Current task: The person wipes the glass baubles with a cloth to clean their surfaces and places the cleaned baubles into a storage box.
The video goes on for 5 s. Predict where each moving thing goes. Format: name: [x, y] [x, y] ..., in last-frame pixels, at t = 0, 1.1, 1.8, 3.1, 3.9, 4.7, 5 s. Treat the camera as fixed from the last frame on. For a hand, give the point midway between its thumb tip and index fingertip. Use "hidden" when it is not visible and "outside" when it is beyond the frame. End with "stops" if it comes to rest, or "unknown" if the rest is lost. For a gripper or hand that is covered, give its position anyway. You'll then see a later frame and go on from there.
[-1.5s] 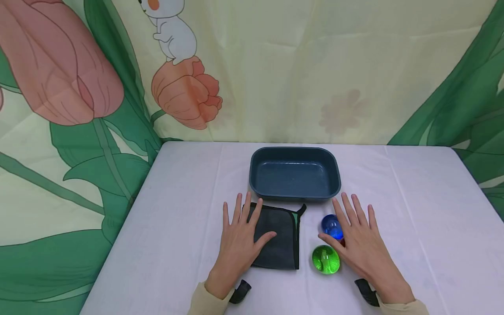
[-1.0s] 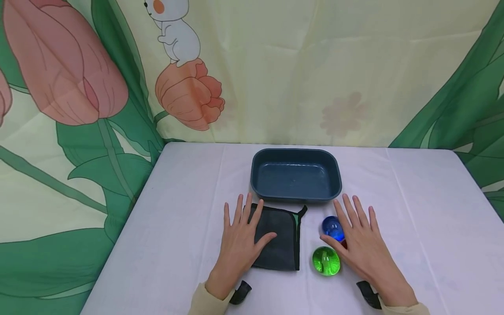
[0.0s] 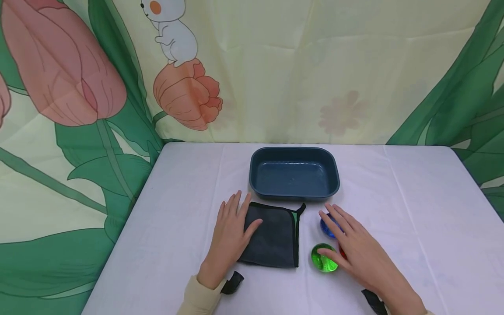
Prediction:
dark gray cloth: [272, 235] [272, 235] [270, 235] [269, 228] [279, 225] stops
green glass bauble: [324, 258] [324, 258] [320, 257] [304, 225] [296, 218] [292, 218] [291, 219]
left hand: [257, 209] [252, 215] [251, 217] [261, 212] [273, 213] [283, 222] [286, 223]
right hand: [321, 234] [320, 269] [315, 266] [301, 229] [294, 224] [292, 221] [291, 221]

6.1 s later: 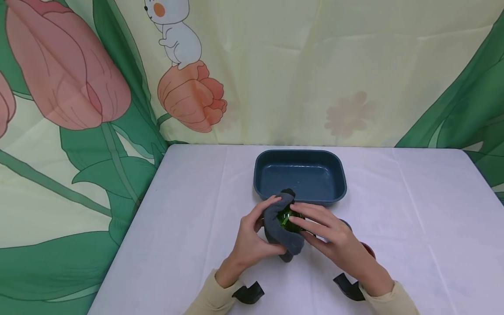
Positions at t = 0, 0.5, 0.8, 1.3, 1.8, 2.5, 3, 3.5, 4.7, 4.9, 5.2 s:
right hand: [300, 230] [300, 223] [300, 226] [298, 233] [299, 220] [297, 227] [300, 223] [300, 228] [296, 231] [297, 229] [297, 224]

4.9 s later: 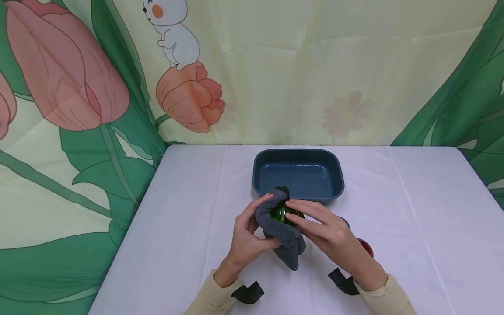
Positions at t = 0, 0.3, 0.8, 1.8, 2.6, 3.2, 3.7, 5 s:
green glass bauble: [282, 214] [282, 214] [281, 215] [286, 213] [287, 216] [288, 216] [288, 215] [293, 217]

